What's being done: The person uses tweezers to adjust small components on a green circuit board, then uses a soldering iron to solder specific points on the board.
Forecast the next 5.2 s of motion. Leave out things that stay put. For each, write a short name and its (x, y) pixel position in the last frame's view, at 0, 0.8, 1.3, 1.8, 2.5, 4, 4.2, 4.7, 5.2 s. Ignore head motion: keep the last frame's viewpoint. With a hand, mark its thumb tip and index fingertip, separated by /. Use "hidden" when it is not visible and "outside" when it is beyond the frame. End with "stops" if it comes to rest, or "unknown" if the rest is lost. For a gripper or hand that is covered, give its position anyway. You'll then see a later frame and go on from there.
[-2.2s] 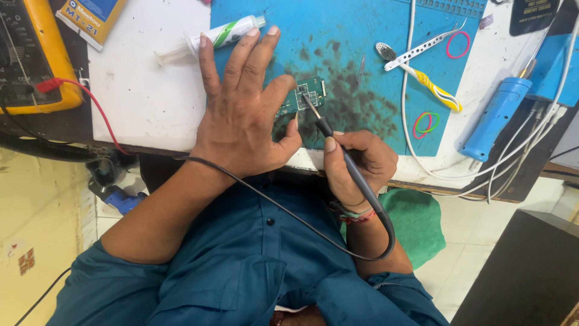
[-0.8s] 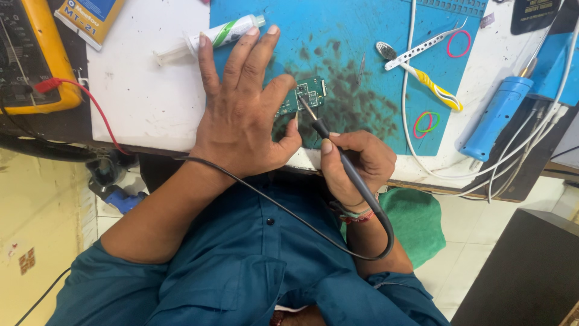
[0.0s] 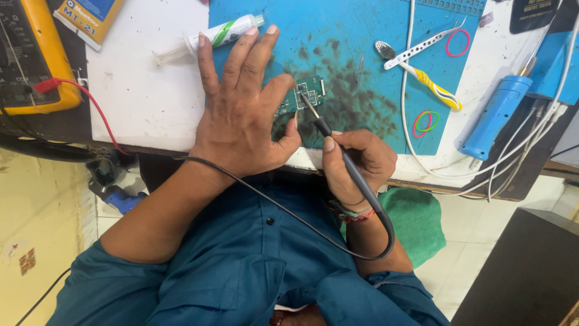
left hand: (289, 123)/(281, 95) (290, 122)/(282, 95) (291, 122)/(282, 95) (290, 123)/(282, 94) (291, 122)/(282, 95) (293, 121)/(281, 93) (293, 120)/(281, 92) (291, 121)/(281, 90) (285, 118)/(261, 98)
right hand: (330, 139)/(336, 137) (331, 137)/(338, 134) (331, 136)/(337, 134) (332, 136)/(338, 134) (332, 134)/(337, 131) (327, 137)/(333, 135) (328, 135)/(334, 133) (331, 132)/(336, 132) (340, 137)/(350, 132)

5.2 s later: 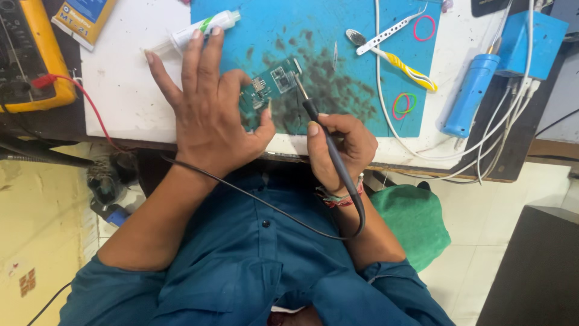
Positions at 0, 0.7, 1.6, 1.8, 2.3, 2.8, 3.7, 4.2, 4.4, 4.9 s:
green circuit board: (271, 85) (295, 98) (277, 92) stops
black corded soldering iron: (329, 143) (356, 136) (308, 149) (307, 148) (308, 149) (307, 149) (309, 150) (309, 150) (309, 150) (319, 153)
left hand: (265, 109)/(241, 92) (294, 140)/(293, 55) (264, 122)/(252, 96) (265, 122)/(253, 95) (266, 122)/(254, 97) (266, 122)/(254, 97) (266, 122)/(254, 98) (267, 122)/(255, 99) (267, 122)/(255, 99) (263, 119)/(254, 87)
right hand: (316, 123)/(325, 118) (348, 134)/(368, 116) (290, 129)/(298, 123) (289, 129)/(297, 123) (288, 131)/(297, 123) (289, 131)/(295, 123) (289, 131)/(296, 125) (290, 132)/(298, 125) (290, 132)/(297, 124) (302, 133)/(308, 126)

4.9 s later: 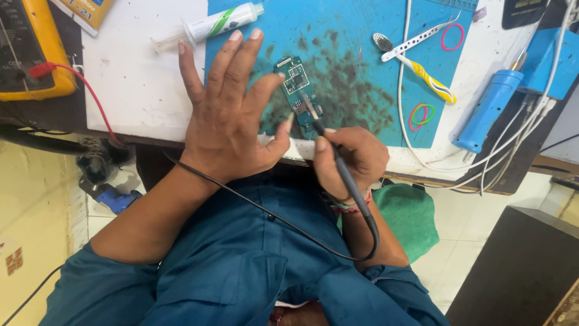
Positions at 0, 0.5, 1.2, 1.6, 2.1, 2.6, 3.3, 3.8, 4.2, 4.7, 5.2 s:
left hand: (282, 122)/(274, 88) (275, 108)/(281, 74) (278, 114)/(273, 107) stops
right hand: (322, 139)/(330, 133) (333, 136)/(345, 124) (313, 137)/(322, 133) (312, 136)/(321, 130) (313, 134)/(321, 130) (313, 135)/(321, 131) (312, 135)/(320, 131) (312, 135)/(320, 131) (312, 135)/(320, 131) (312, 137)/(320, 133) (309, 131)/(318, 127)

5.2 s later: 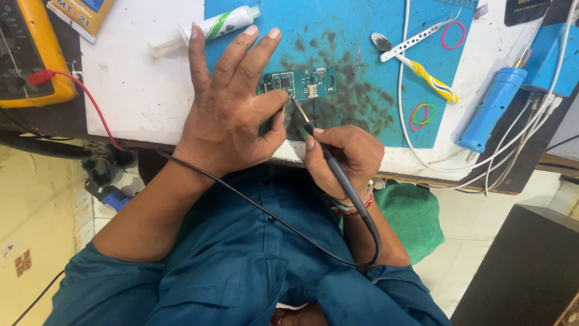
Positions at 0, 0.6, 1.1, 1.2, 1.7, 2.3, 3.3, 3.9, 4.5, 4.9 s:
green circuit board: (299, 84) (293, 65) (293, 67) (292, 67) (292, 67) (292, 67) (293, 66) (291, 79) stops
left hand: (278, 114)/(271, 112) (280, 109)/(251, 99) (283, 117)/(279, 98) (284, 117)/(279, 99) (284, 117)/(280, 100) (284, 117)/(280, 100) (283, 117)/(278, 94) (273, 115)/(277, 76) (280, 108)/(265, 81) (275, 109)/(263, 84)
right hand: (307, 132)/(316, 127) (319, 135)/(327, 132) (315, 130)/(322, 123) (313, 129)/(322, 123) (313, 128)/(321, 124) (312, 130)/(320, 126) (315, 126)/(323, 120) (314, 135)/(325, 132) (305, 138)/(314, 131) (306, 138)/(314, 131)

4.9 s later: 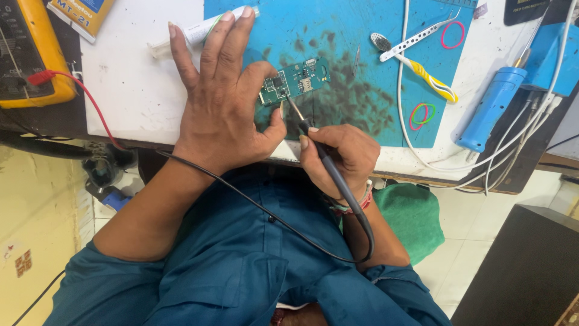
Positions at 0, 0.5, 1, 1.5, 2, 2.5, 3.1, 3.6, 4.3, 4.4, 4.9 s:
right hand: (306, 139)/(314, 132) (306, 138)/(314, 131) (305, 136)/(313, 131) (306, 136)/(314, 131) (300, 130)/(309, 123) (307, 136)/(314, 129) (305, 135)/(313, 130) (306, 134)/(314, 129) (306, 135)/(312, 130) (306, 136)/(313, 130) (314, 133)/(325, 124)

